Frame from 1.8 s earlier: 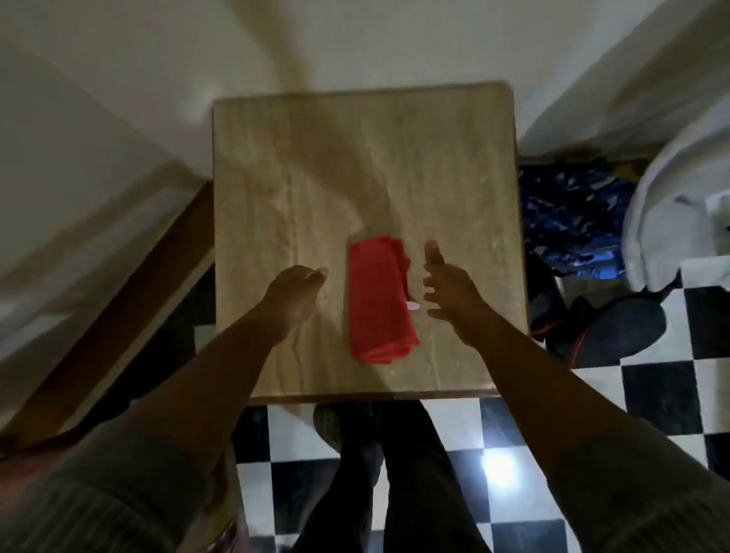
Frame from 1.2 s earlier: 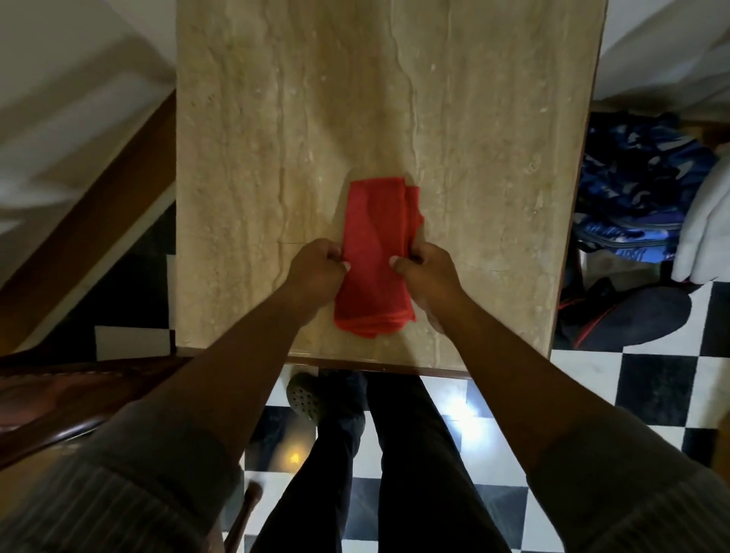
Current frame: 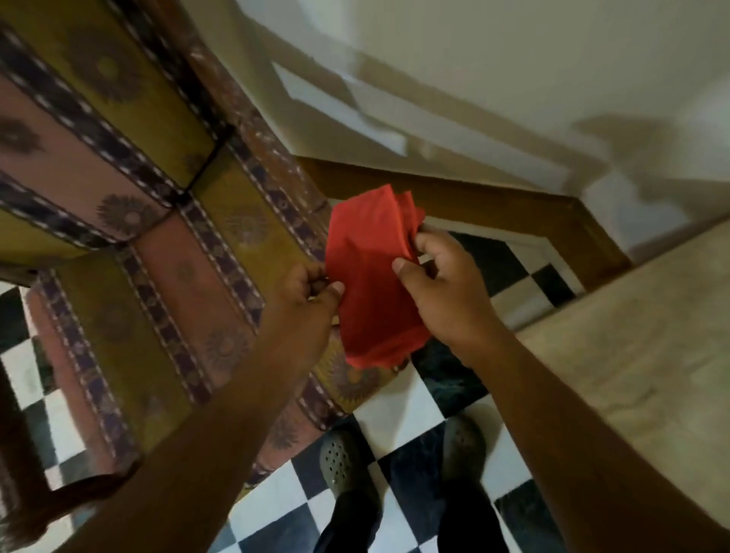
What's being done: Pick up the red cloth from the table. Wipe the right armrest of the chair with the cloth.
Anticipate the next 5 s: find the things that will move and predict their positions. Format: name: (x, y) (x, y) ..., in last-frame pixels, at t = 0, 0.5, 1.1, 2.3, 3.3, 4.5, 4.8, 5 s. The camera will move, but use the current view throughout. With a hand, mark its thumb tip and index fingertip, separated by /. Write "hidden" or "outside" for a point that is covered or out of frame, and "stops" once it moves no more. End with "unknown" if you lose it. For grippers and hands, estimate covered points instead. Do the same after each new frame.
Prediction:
folded red cloth: (373, 277) (343, 256) (329, 252) (312, 223) (264, 171) (230, 115) (225, 115) (211, 92)
left hand: (335, 281)/(343, 270) (327, 280)/(329, 273) (314, 291)/(287, 259) (312, 295)/(283, 263) (272, 244)/(254, 201) (274, 241)/(249, 208) stops
right hand: (394, 253)/(387, 238) (356, 240)/(364, 194) (314, 257)/(307, 208) (299, 223)/(295, 172) (250, 171)/(249, 115) (215, 116)/(198, 64) (212, 108)/(204, 61) (190, 84)/(179, 36)

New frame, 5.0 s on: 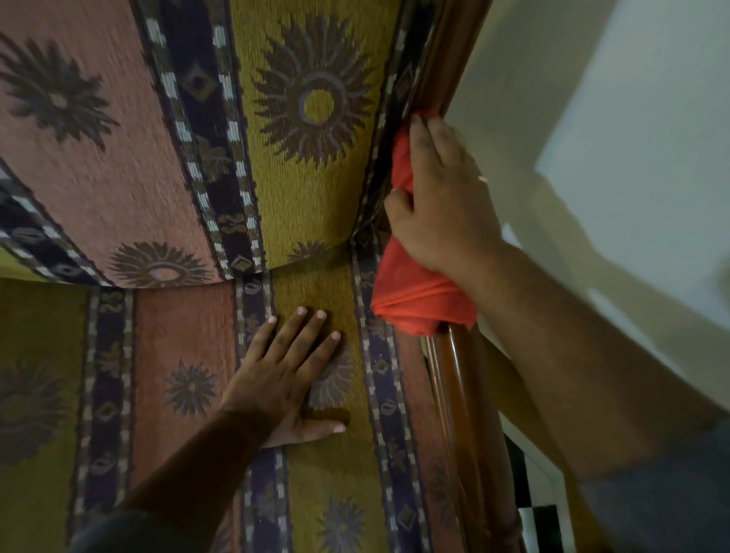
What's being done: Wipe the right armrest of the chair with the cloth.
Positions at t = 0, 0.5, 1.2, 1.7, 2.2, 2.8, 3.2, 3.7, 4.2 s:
folded red cloth: (422, 226) (420, 223) (443, 286) (447, 316) (473, 450) outside (460, 393) outside outside
left hand: (345, 427)/(329, 338) (342, 425)/(327, 338) (340, 426)/(326, 340) (346, 422)/(326, 333) (351, 426)/(331, 353) (354, 433)/(336, 354) (354, 434)/(336, 359) (354, 451)/(335, 377) outside
right hand: (394, 188)/(422, 119) (394, 190)/(420, 121) (420, 268)/(427, 191) (397, 289)/(435, 212) (432, 412)/(450, 336) (468, 541)/(497, 458) (428, 346)/(463, 279) outside/(492, 489) outside

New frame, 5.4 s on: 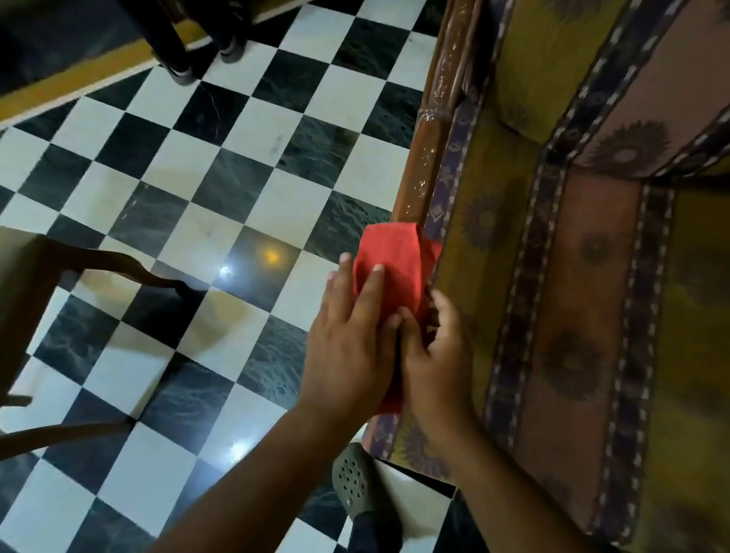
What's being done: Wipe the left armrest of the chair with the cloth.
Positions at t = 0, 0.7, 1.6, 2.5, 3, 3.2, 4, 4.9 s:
folded red cloth: (390, 310) (399, 285) (412, 233) (426, 159) (433, 142) (441, 119) (461, 68) (457, 71)
left hand: (396, 312)/(374, 263) (430, 259)/(407, 194) (442, 208)/(431, 149) (467, 143)/(475, 80) (471, 121)/(469, 58) (484, 96)/(494, 37) (505, 44)/outside (503, 60)/outside
right hand: (402, 310)/(424, 286) (455, 323)/(470, 272) (456, 324)/(470, 273) (454, 294)/(465, 233) (462, 242)/(492, 193) stops

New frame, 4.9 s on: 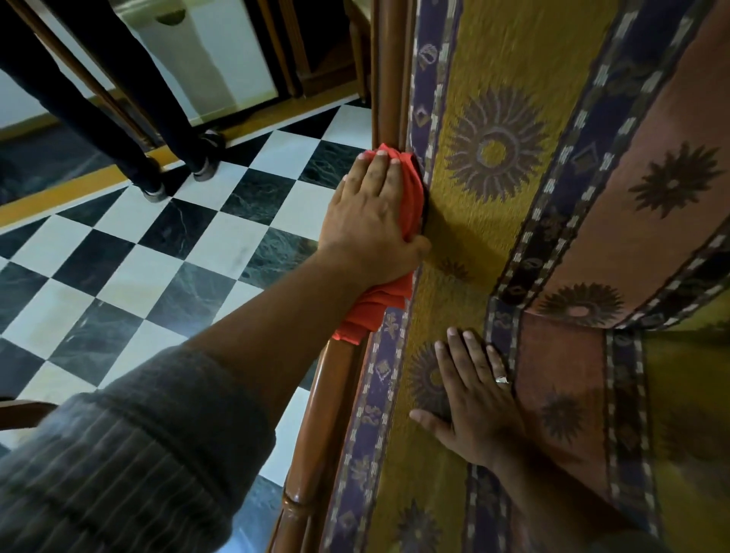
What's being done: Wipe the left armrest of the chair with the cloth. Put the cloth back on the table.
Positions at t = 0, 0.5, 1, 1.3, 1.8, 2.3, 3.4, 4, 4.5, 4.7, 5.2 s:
folded red cloth: (380, 242) (372, 251) (367, 279) (378, 240) (344, 374) (347, 359) outside outside hidden hidden hidden
left hand: (424, 235)/(391, 155) (418, 250)/(398, 165) (413, 286)/(396, 199) (425, 249)/(404, 158) (411, 387)/(376, 283) (389, 360)/(369, 271) (308, 550)/(270, 438) outside unknown
right hand: (412, 411)/(443, 345) (412, 412)/(442, 344) (412, 411)/(443, 345) (412, 410)/(443, 344) (411, 412)/(445, 350) (415, 432)/(450, 368) (403, 494)/(424, 467) outside unknown

